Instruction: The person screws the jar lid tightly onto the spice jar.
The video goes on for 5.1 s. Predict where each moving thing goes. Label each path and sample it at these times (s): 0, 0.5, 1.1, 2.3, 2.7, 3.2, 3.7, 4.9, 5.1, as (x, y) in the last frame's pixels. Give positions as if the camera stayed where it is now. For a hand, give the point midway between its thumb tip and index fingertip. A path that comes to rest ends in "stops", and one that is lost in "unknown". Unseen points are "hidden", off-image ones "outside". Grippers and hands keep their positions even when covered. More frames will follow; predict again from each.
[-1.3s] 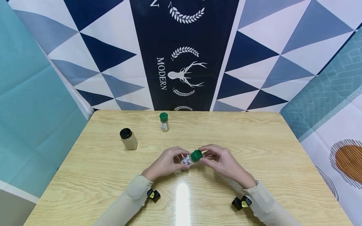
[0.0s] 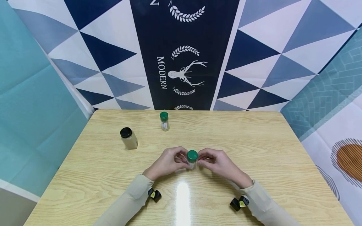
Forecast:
clear spice jar with green lid: (192, 159) (191, 158) (192, 157) (193, 151) (193, 149) (193, 147) (194, 144) (195, 139) (195, 139)
left hand: (196, 162) (195, 161) (196, 159) (195, 152) (195, 150) (195, 147) (196, 144) (198, 140) (197, 140)
right hand: (203, 160) (201, 161) (199, 158) (202, 153) (201, 151) (202, 148) (202, 145) (203, 140) (204, 140)

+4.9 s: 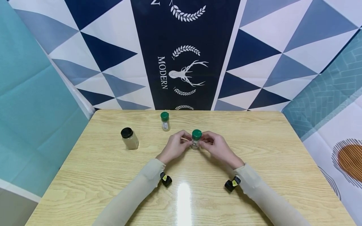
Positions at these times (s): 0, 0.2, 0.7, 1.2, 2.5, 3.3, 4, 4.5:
clear spice jar with green lid: (196, 139) (196, 139) (196, 137) (196, 135) (197, 129) (197, 125) (196, 123) (195, 122)
left hand: (198, 140) (198, 140) (199, 138) (199, 136) (199, 132) (198, 130) stops
right hand: (204, 141) (204, 140) (205, 138) (205, 135) (205, 127) (204, 123) (204, 121) (204, 120)

